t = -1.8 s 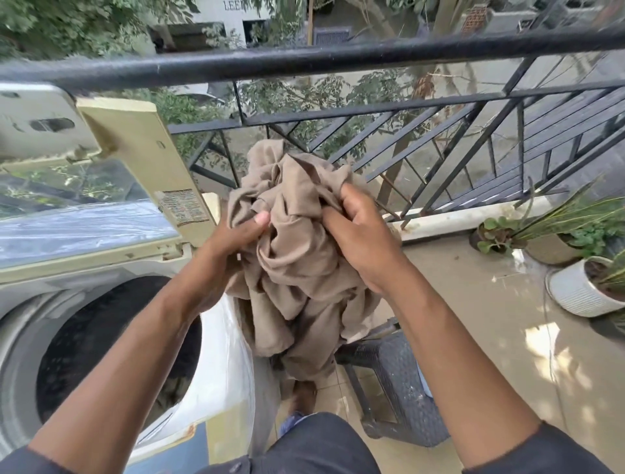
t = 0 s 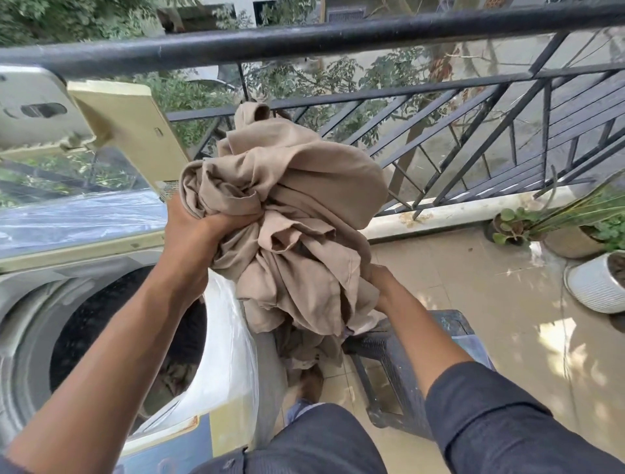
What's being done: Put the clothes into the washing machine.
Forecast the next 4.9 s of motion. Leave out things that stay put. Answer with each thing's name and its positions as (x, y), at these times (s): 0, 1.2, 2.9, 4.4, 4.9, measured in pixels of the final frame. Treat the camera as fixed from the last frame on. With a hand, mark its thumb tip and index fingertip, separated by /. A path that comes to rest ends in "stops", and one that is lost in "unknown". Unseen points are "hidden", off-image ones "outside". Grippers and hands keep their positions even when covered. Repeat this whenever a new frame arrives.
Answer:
large beige-brown cloth: (291, 225) (305, 258) (326, 246) (305, 229) (307, 225)
left hand: (259, 215)/(242, 181) (335, 265)/(265, 181) (299, 217)/(255, 182) (278, 207)/(251, 179) unknown
right hand: (355, 274)/(350, 274) (298, 222)/(309, 237) (405, 237)/(398, 230) (393, 236)/(393, 223) unknown

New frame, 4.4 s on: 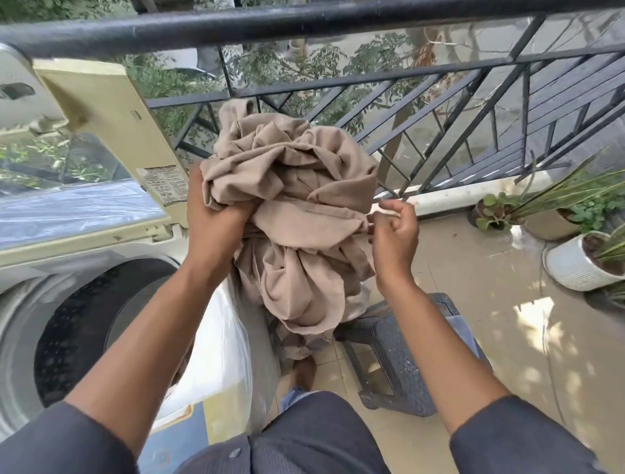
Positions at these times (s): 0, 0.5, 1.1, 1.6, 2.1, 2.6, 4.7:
large beige-brown cloth: (293, 215) (295, 211) (297, 208) (311, 232) (291, 218) (280, 231) (274, 245)

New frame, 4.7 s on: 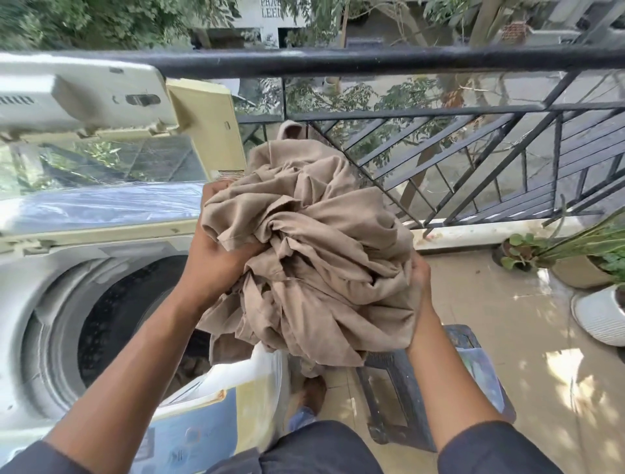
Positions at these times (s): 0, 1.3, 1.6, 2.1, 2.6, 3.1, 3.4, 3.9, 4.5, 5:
large beige-brown cloth: (311, 252) (136, 292) (162, 327) (159, 332) (179, 321) stops
purple, cream and orange patterned sheet: (365, 303) (365, 303) (365, 303) (365, 303) (365, 303) (365, 303) (365, 303) (336, 296) stops
left hand: (274, 235)/(271, 195) (45, 369)/(50, 294) (96, 374)/(111, 316) (92, 347)/(103, 328) (115, 334)/(131, 312) (256, 288)/(266, 279) (316, 281)/(325, 275) (339, 297)/(340, 294) (341, 305)/(338, 304) (336, 283)/(336, 271)
right hand: (406, 240)/(349, 223) (96, 342)/(139, 271) (156, 354)/(182, 337) (151, 345)/(169, 321) (150, 325)/(157, 309) (293, 291)/(291, 280) (341, 290)/(339, 282) (359, 303)/(362, 301) (351, 296)/(351, 297) (365, 269)/(362, 266)

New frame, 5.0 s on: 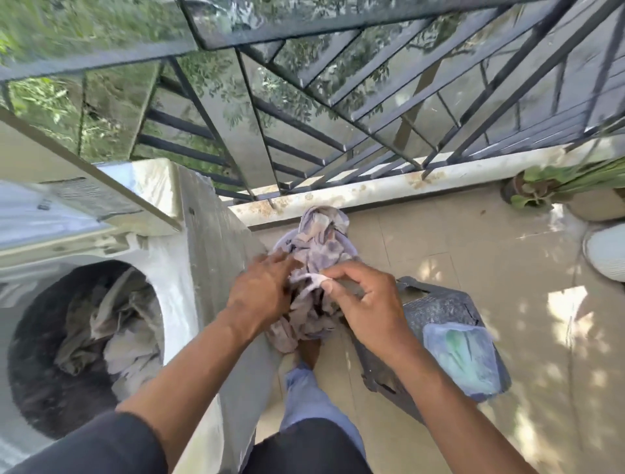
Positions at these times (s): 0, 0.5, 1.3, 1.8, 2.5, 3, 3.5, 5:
purple, cream and orange patterned sheet: (314, 274) (289, 300) (268, 306) (258, 331) (243, 312) (234, 308) (271, 313) (249, 297)
left hand: (298, 285)/(300, 264) (249, 218)/(269, 221) (207, 246)/(180, 259) (218, 237)/(211, 231) (111, 96)/(117, 152) (113, 97)/(112, 192) (132, 226)/(157, 265) (39, 118)/(21, 87)
right hand: (326, 281)/(322, 278) (350, 283)/(344, 278) (383, 256)/(363, 254) (261, 209)/(248, 233) (334, 174)/(348, 216) (289, 272)/(298, 245) (372, 145)/(381, 201) (384, 142)/(377, 212)

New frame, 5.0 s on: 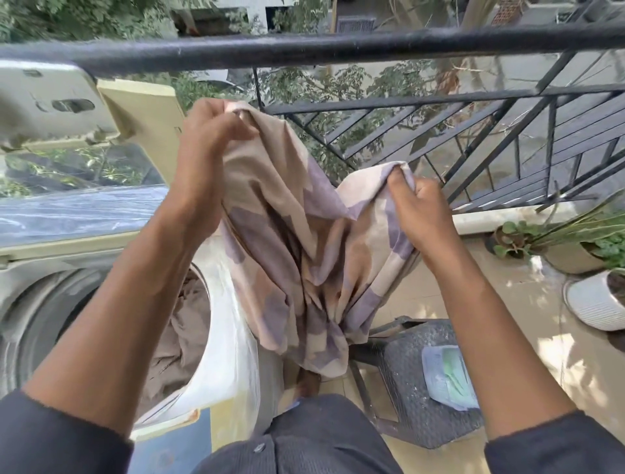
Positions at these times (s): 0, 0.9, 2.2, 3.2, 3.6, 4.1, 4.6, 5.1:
purple, cream and orange patterned sheet: (312, 249) (306, 263) (306, 246) (323, 266) (310, 246) (326, 257) (320, 248) (318, 240)
left hand: (250, 132)/(239, 120) (304, 190)/(301, 199) (226, 149)/(240, 178) (335, 222)/(312, 174) (277, 142)/(284, 155) (279, 167)/(266, 196) (248, 171)/(252, 181) (283, 161)/(285, 124)
right hand: (394, 166)/(390, 207) (340, 262)/(334, 247) (390, 194)/(386, 192) (335, 152)/(339, 196) (330, 251)/(358, 241) (420, 171)/(419, 202) (433, 146)/(427, 184) (351, 127)/(330, 148)

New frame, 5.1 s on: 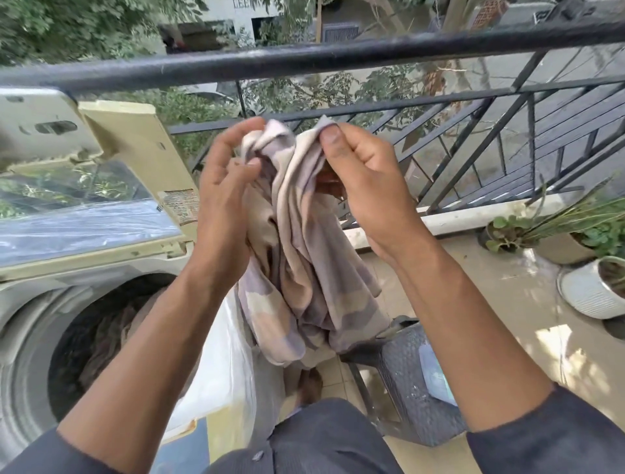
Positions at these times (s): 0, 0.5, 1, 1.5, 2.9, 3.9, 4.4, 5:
purple, cream and orange patterned sheet: (301, 244) (291, 258) (299, 257) (302, 261) (309, 245) (299, 242) (314, 249) (303, 255)
left hand: (263, 170)/(264, 135) (257, 186)/(254, 163) (247, 178)/(242, 165) (246, 201)/(249, 188) (287, 165)/(295, 162) (289, 201)/(276, 171) (271, 225)/(262, 209) (299, 231)/(270, 196)
right hand: (325, 135)/(305, 156) (303, 266)/(329, 268) (375, 234)/(384, 249) (373, 185)/(375, 206) (348, 182)/(333, 165) (346, 273)/(350, 263) (373, 205)/(354, 199) (335, 226)/(308, 219)

